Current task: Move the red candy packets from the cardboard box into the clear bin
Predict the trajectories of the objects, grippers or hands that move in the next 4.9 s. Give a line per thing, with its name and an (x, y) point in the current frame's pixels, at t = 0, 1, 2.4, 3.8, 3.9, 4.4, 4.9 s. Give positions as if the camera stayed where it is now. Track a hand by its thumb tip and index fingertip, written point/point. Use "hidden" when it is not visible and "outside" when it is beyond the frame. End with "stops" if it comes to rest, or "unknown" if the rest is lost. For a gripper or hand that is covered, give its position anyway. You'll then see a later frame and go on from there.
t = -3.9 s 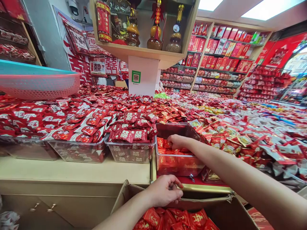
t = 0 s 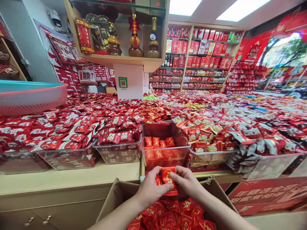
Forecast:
red candy packets with gold lettering: (168, 180) (173, 180) (162, 135) (147, 145) (147, 144) hidden hidden
red candy packet with gold lettering: hidden hidden hidden (166, 203) (166, 203) (160, 194) (163, 187)
left hand: (173, 185)/(169, 174) (175, 191)/(175, 187) (173, 213)/(174, 205) (173, 215)/(174, 205) (172, 215)/(174, 205) (171, 199)/(174, 198) unknown
right hand: (170, 174)/(169, 177) (171, 170)/(174, 173) (161, 132)/(164, 131) (149, 154)/(151, 150) (149, 154)/(151, 151) (143, 139)/(148, 140) (168, 182)/(165, 175)

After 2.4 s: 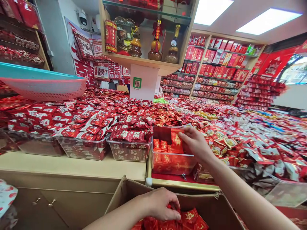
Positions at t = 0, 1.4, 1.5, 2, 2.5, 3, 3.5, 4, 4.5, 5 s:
red candy packets with gold lettering: (177, 140) (156, 147) (157, 146) hidden hidden hidden hidden hidden hidden hidden
red candy packet with gold lettering: hidden (173, 210) (173, 209) (168, 199) (172, 192) (175, 185) (174, 181) (183, 183) (158, 145) (158, 146)
left hand: (180, 221)/(181, 213) (180, 223)/(181, 213) (180, 223)/(180, 213) (181, 206)/(182, 206) unknown
right hand: (176, 137)/(179, 136) (158, 156)/(160, 153) (158, 156)/(160, 154) (154, 140)/(158, 142) (178, 188)/(175, 180) (184, 179)/(184, 180) (182, 184)/(184, 183) (189, 190)/(185, 187) (161, 149)/(161, 146) (161, 154)/(158, 147)

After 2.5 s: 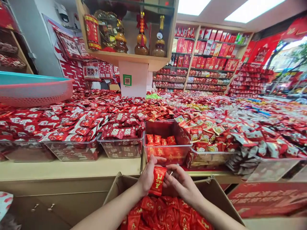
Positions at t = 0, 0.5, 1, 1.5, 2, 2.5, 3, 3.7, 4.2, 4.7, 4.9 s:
red candy packet with gold lettering: (164, 183) (167, 177) (166, 173) (174, 174) (151, 141) (151, 141) (151, 141) stops
right hand: (169, 178)/(166, 172) (174, 169)/(175, 171) (172, 174)/(175, 174) (178, 179)/(175, 177) (153, 144)/(153, 141) (154, 149)/(151, 143) (154, 149)/(151, 141) (154, 142)/(155, 145) (179, 229)/(175, 205) outside (179, 211)/(175, 209)

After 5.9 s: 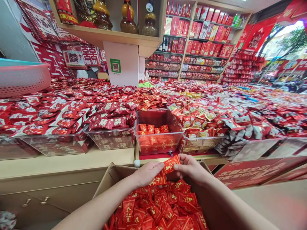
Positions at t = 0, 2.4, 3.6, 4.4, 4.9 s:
red candy packet with gold lettering: (171, 164) (157, 131) hidden hidden hidden
red candy packet with gold lettering: hidden (160, 186) (154, 160) (160, 156) (160, 154)
left hand: (165, 164)/(169, 172) (161, 195)/(167, 186) (153, 151)/(155, 144) (163, 166)/(164, 152) (162, 165)/(165, 153)
right hand: (174, 167)/(175, 165) (152, 121)/(153, 119) (159, 158)/(157, 157) (163, 156)/(162, 157) (161, 157)/(159, 156)

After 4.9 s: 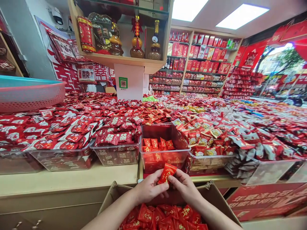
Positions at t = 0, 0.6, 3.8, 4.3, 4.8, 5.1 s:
red candy packets with gold lettering: hidden hidden hidden hidden (171, 194) (169, 183)
left hand: (170, 187)/(172, 172) (163, 173)/(172, 179) unknown
right hand: (169, 177)/(166, 175) (167, 182)/(171, 181) unknown

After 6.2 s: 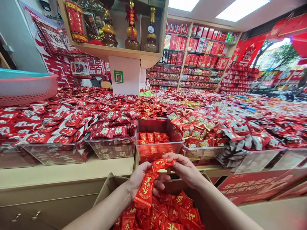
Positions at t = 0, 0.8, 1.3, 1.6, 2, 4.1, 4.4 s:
red candy packets with gold lettering: (153, 178) (156, 167) (160, 164) (158, 168) (157, 170) hidden hidden
left hand: (154, 165)/(166, 168) (160, 165)/(157, 164) (159, 165)/(160, 165) (159, 167)/(160, 163) (157, 165)/(158, 156) (157, 165)/(158, 170) (154, 162)/(157, 168)
right hand: (173, 163)/(169, 163) (163, 169)/(163, 162) (163, 170)/(163, 163) (161, 170)/(161, 167) (159, 172)/(157, 166) (144, 133)/(143, 132) (142, 131)/(143, 133)

